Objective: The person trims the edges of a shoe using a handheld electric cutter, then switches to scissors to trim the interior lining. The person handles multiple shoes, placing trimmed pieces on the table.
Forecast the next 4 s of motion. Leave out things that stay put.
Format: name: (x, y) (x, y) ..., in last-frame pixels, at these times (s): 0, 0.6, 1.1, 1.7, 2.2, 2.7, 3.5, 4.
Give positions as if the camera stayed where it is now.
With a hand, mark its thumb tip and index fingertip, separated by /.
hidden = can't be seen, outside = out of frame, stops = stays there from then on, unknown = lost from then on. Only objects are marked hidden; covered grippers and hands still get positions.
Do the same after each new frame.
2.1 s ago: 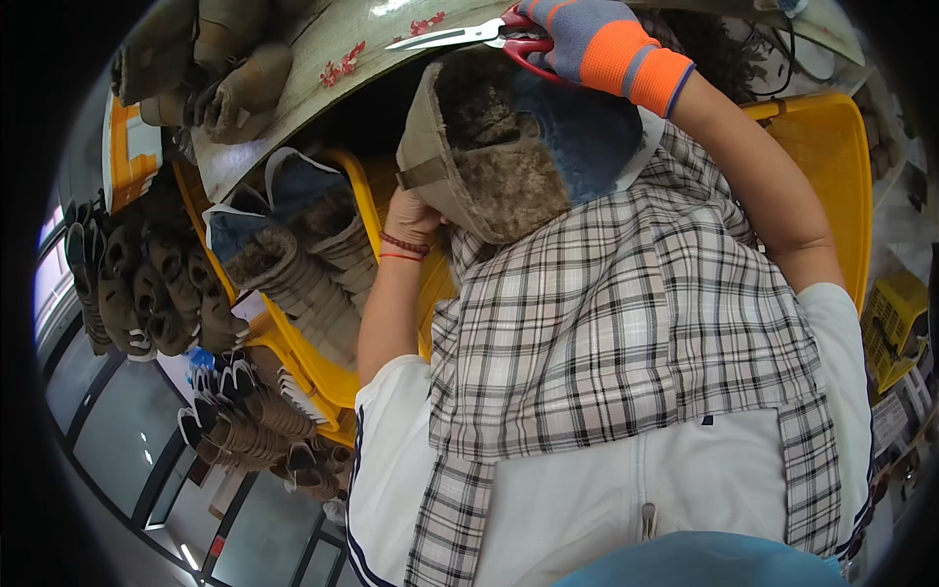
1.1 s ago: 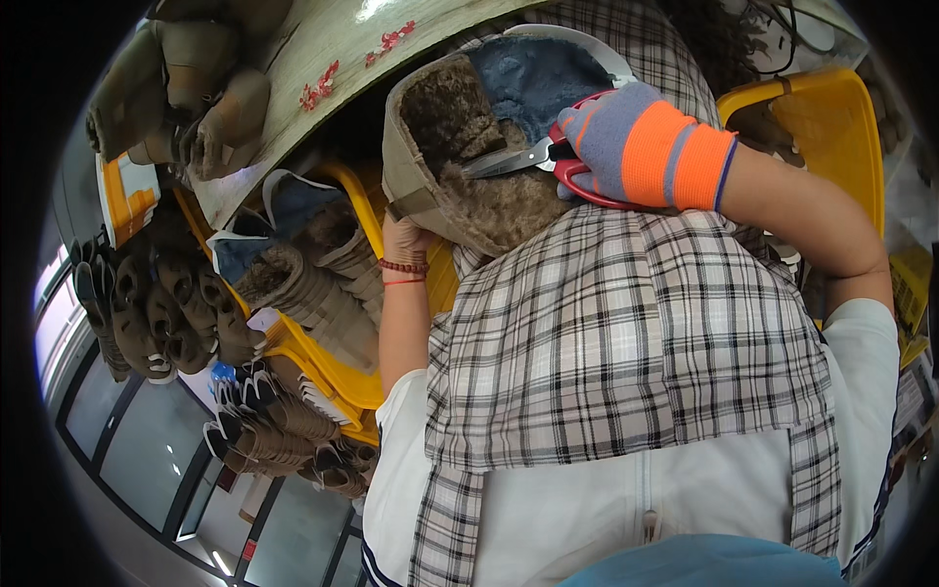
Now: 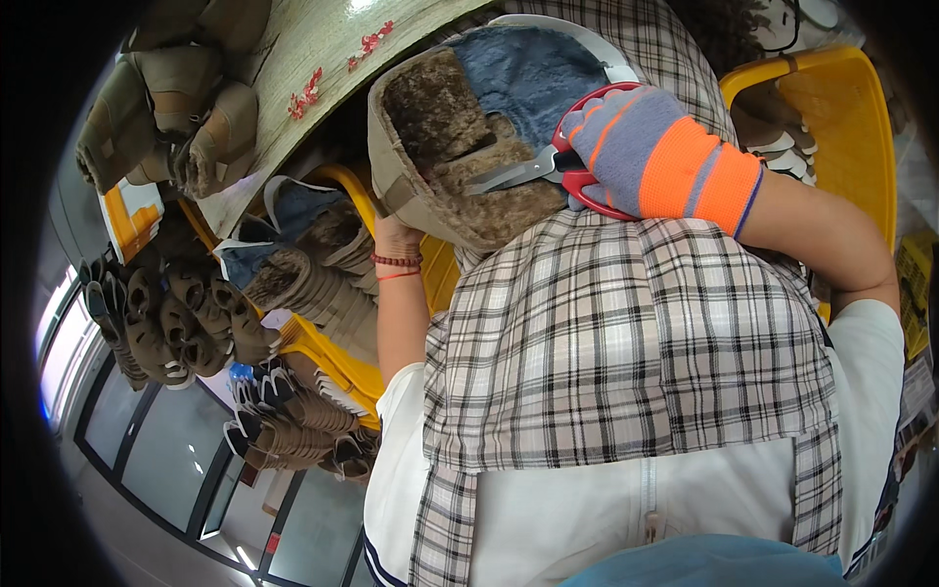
red-handled scissors: (549, 163) (569, 138) (558, 122) (550, 123) (551, 122) (597, 120) hidden hidden
khaki fur-lined shoe upper: (484, 129) (486, 135) (477, 131) (465, 134) (465, 132) (470, 131) hidden hidden
left hand: (394, 175)/(400, 169) (418, 200)/(416, 178) (428, 210)/(417, 189) (403, 202)/(416, 190) (395, 195)/(414, 177) (397, 214)/(403, 189) outside unknown
right hand: (580, 179)/(584, 143) (606, 153)/(605, 114) (595, 137)/(591, 97) (578, 137)/(583, 101) (581, 137)/(582, 102) (616, 133)/(614, 97) unknown

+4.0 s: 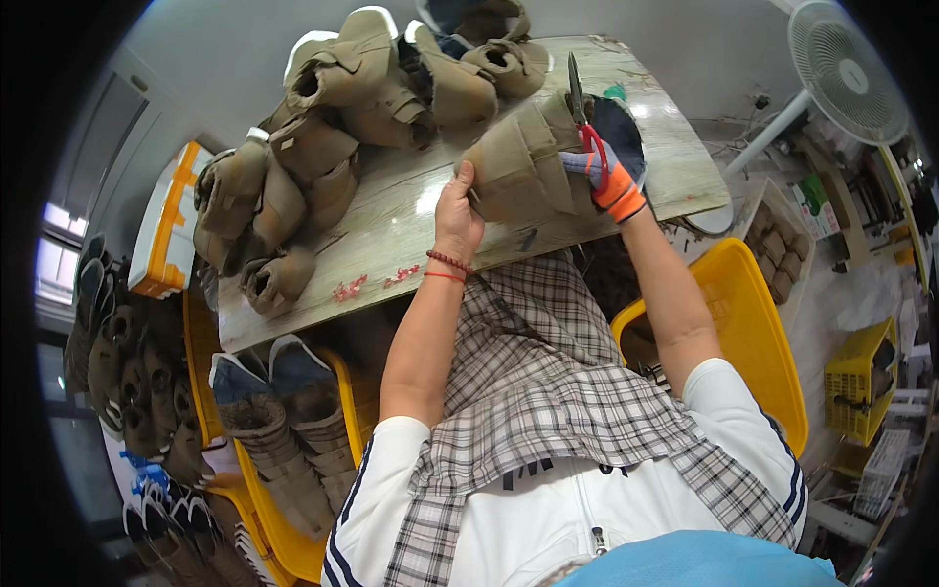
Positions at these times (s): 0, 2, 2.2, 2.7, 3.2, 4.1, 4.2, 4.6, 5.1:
red-handled scissors: (584, 125) (500, 335) (499, 344) (476, 350) (471, 347) (596, 247) (656, 202) (594, 108) (616, 152)
khaki fur-lined shoe upper: (575, 151) hidden hidden hidden hidden (543, 157) (543, 157) (534, 147) (553, 147)
khaki fur-lined shoe upper: (279, 279) (464, 357) (460, 357) (455, 359) (454, 357) (533, 267) (596, 215) (581, 147) (595, 143)
stack of nested khaki shoe uppers: (506, 169) hidden hidden hidden hidden (466, 162) (466, 162) (475, 157) (475, 164)
left hand: (460, 165)/(482, 157) (387, 377)/(409, 360) (389, 377)/(406, 364) (390, 375)/(406, 361) (391, 374)/(409, 359) (417, 277)/(437, 257) (392, 227)/(408, 217) (435, 151)/(457, 149) (396, 218)/(381, 216)
right hand: (557, 159)/(553, 131) (520, 342)/(524, 325) (518, 348)/(518, 325) (499, 347)/(501, 328) (504, 337)/(502, 321) (555, 279)/(567, 254) (605, 217)/(617, 196) (573, 124)/(563, 121) (607, 149)/(604, 142)

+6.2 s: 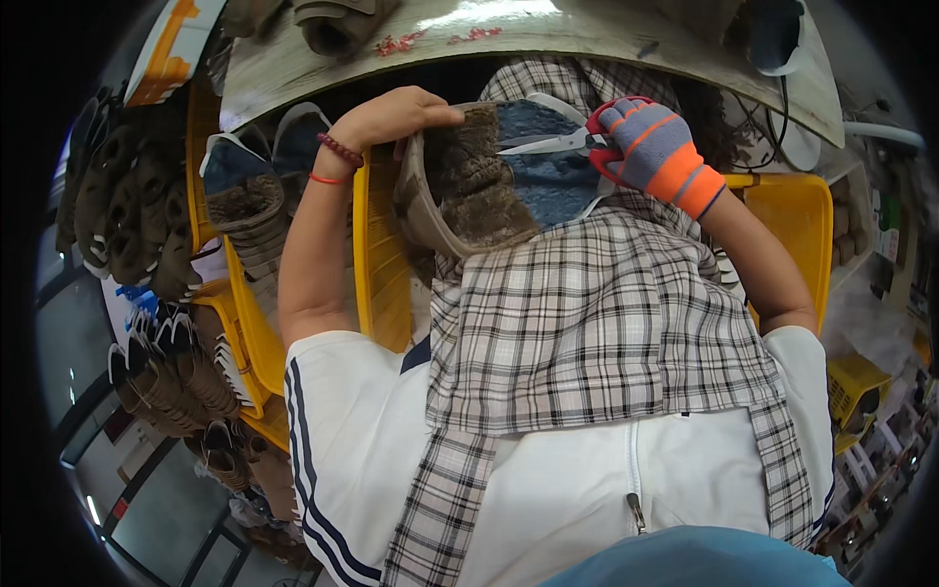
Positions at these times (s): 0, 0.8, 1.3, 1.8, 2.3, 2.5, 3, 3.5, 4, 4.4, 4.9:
red-handled scissors: (581, 141) (577, 143) (576, 143) (580, 144) (580, 144) (575, 139) (538, 159) (545, 164) (520, 178) (511, 177) (567, 130)
left hand: (442, 118)/(433, 129) (404, 191)/(415, 177) (404, 190)/(416, 176) (401, 189)/(415, 175) (408, 189)/(419, 177) (418, 203)/(427, 198) (438, 222)/(437, 206) (430, 228)/(431, 212) (424, 212)/(425, 196) (425, 210)/(428, 196) (426, 195)/(430, 180)
right hand: (599, 151)/(602, 128) (601, 149)/(598, 127) (598, 146)/(596, 125) (601, 150)/(601, 128) (607, 151)/(605, 124) (596, 154)/(599, 126) (561, 173)/(567, 143) (570, 178)/(574, 148) (548, 176)/(554, 157) (543, 166)/(547, 160) (563, 159)/(570, 136)

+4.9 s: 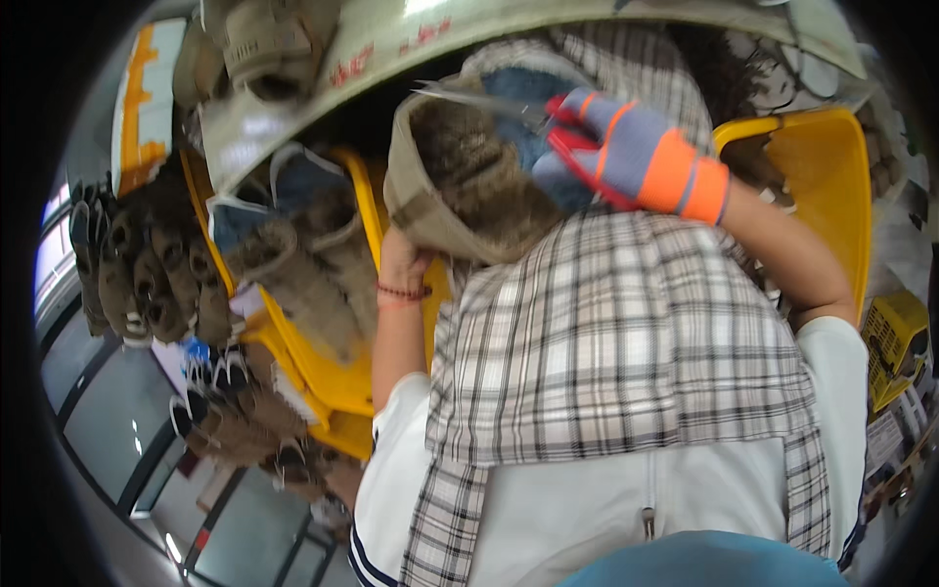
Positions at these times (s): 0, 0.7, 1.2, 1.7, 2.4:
red-handled scissors: (540, 116) hidden hidden outside (831, 34)
khaki fur-lined shoe upper: (481, 161) hidden hidden outside outside
khaki fur-lined shoe upper: (276, 44) (276, 44) (276, 44) (276, 44) (226, 68)
left hand: (424, 210)/(425, 192) outside outside (341, 46)/(319, 30) (175, 169)/(186, 126)

